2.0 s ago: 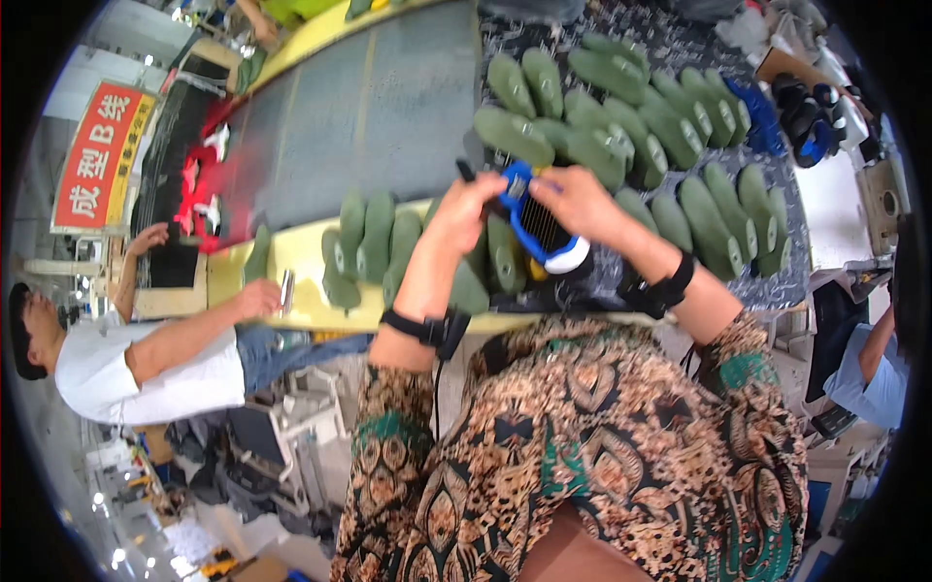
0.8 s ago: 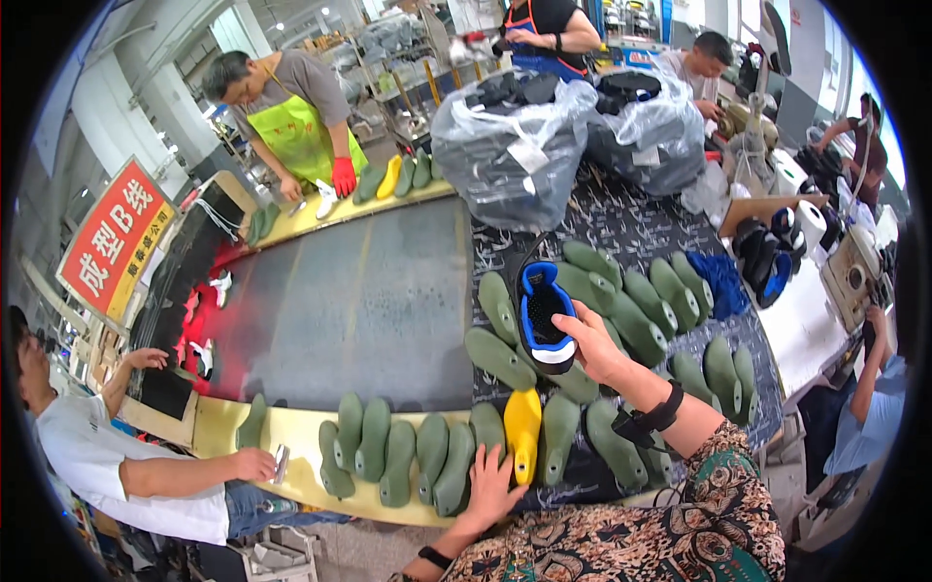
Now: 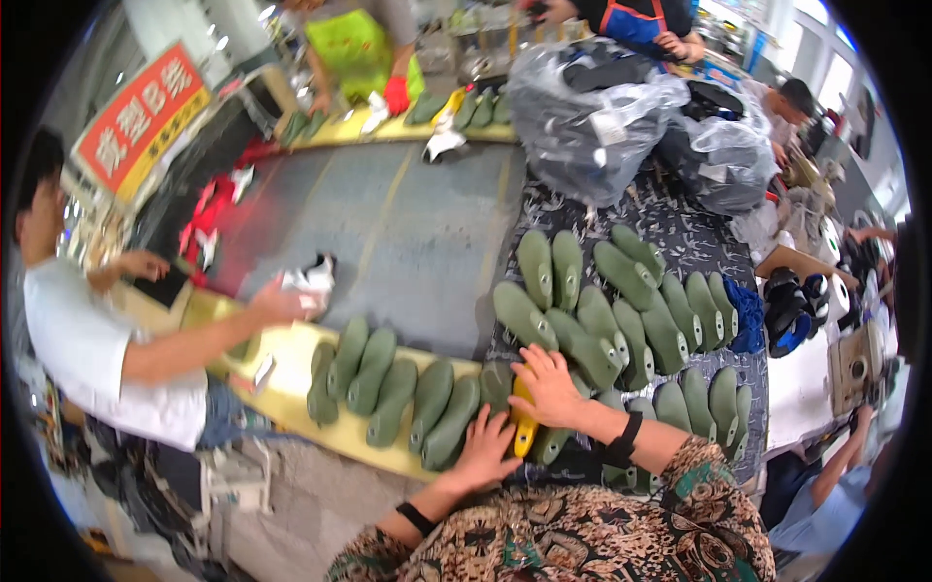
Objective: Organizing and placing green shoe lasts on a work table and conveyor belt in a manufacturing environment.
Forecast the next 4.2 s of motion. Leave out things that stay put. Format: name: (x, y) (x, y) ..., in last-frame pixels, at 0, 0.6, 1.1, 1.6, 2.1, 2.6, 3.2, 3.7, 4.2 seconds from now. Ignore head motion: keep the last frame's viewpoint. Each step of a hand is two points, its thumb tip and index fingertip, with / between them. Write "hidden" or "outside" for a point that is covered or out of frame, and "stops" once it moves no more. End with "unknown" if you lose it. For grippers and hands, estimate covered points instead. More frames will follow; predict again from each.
yellow shoe last: (523, 418) (515, 418) (511, 416) (513, 409) (512, 406) (568, 432) (570, 424) (537, 411) (525, 406)
green shoe last: (322, 384) (322, 384) (314, 367) (317, 348) (280, 342) hidden hidden (272, 367) (272, 367)
green shoe last: (347, 358) (347, 358) (344, 350) (350, 344) (302, 342) hidden hidden (292, 353) (292, 353)
green shoe last: (371, 370) (371, 370) (371, 370) (371, 370) (371, 370) hidden hidden (362, 383) (310, 369)
green shoe last: (390, 402) (390, 402) (390, 402) (390, 402) (390, 402) hidden hidden (391, 392) (337, 357)
left hand: (517, 458)/(514, 424) (395, 454)/(386, 445) (355, 378)/(322, 373) (356, 369)/(336, 365) (298, 364)/(277, 361) (366, 370)/(358, 365) (384, 385)/(365, 370) (384, 415)/(359, 403) (342, 375)/(309, 369)
right hand: (515, 395)/(517, 364) (523, 400)/(522, 387) (535, 397)/(533, 385) (543, 400)/(539, 389) (540, 400)/(535, 389) (511, 395)/(515, 388) (507, 387)/(514, 380) (527, 401)/(527, 397) (531, 396)/(529, 387)

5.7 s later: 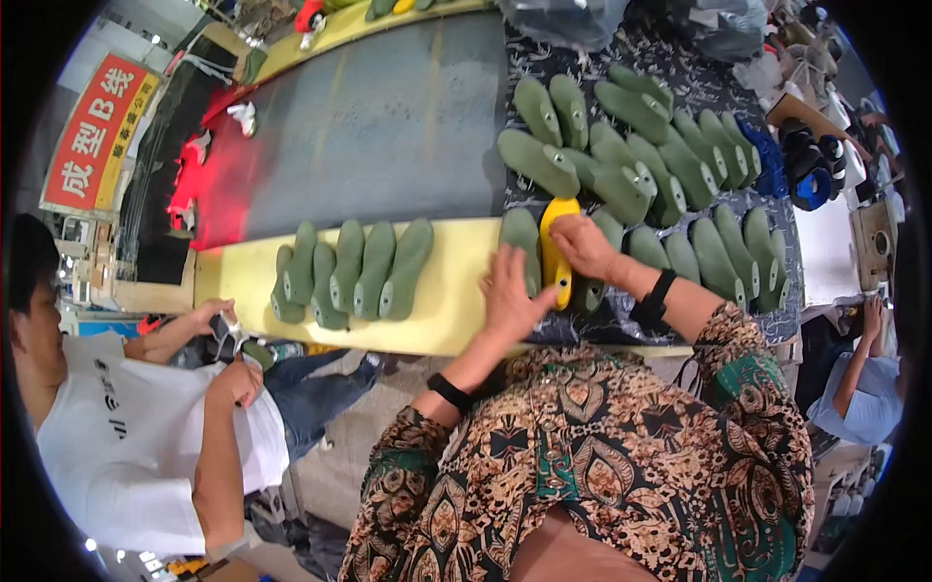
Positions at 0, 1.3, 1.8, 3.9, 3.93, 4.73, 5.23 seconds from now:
yellow shoe last: (558, 252) (485, 278) (459, 265) (453, 269) stops
green shoe last: (520, 247) (449, 273) (427, 271) (422, 271) (423, 270) (429, 299) (429, 299)
green shoe last: (599, 255) (528, 282) (492, 276) stops
green shoe last: (537, 163) (537, 163) (537, 163) (537, 163) (537, 163) (518, 244) (515, 245)
green shoe last: (607, 183) (607, 183) (607, 183) (591, 195) (590, 196) (567, 264) (561, 264)
left hand: (554, 291)/(518, 253) (485, 311)/(470, 305) (461, 300)/(437, 290) (451, 299)/(422, 282) (453, 296)/(425, 280) (535, 272)/(522, 251) (539, 278)/(544, 269)
right hand: (556, 238)/(556, 238) (490, 285)/(503, 262) (496, 243)/(493, 208) (592, 209)/(603, 178) (593, 211)/(603, 178) (561, 287)/(584, 242) (556, 286)/(573, 240)

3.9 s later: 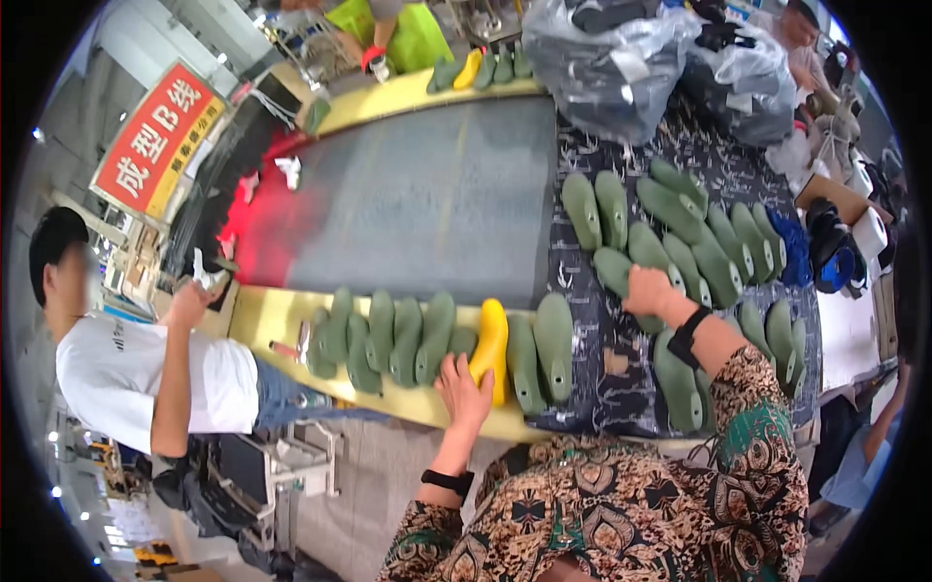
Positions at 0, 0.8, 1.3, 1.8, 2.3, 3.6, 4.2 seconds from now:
green shoe last: (462, 346) (463, 373) stops
green shoe last: (628, 287) (606, 358) (604, 358) (610, 361) hidden (606, 356) (601, 358)
left hand: (486, 374)/(461, 355) (568, 360)/(558, 338) (571, 364)/(576, 356) (774, 448)/(803, 311) unknown
right hand: (629, 301)/(641, 268) (591, 375)/(618, 331) (586, 373)/(608, 329) (591, 375)/(612, 334) (593, 387)/(606, 352) (587, 366)/(612, 334) (589, 374)/(600, 329)

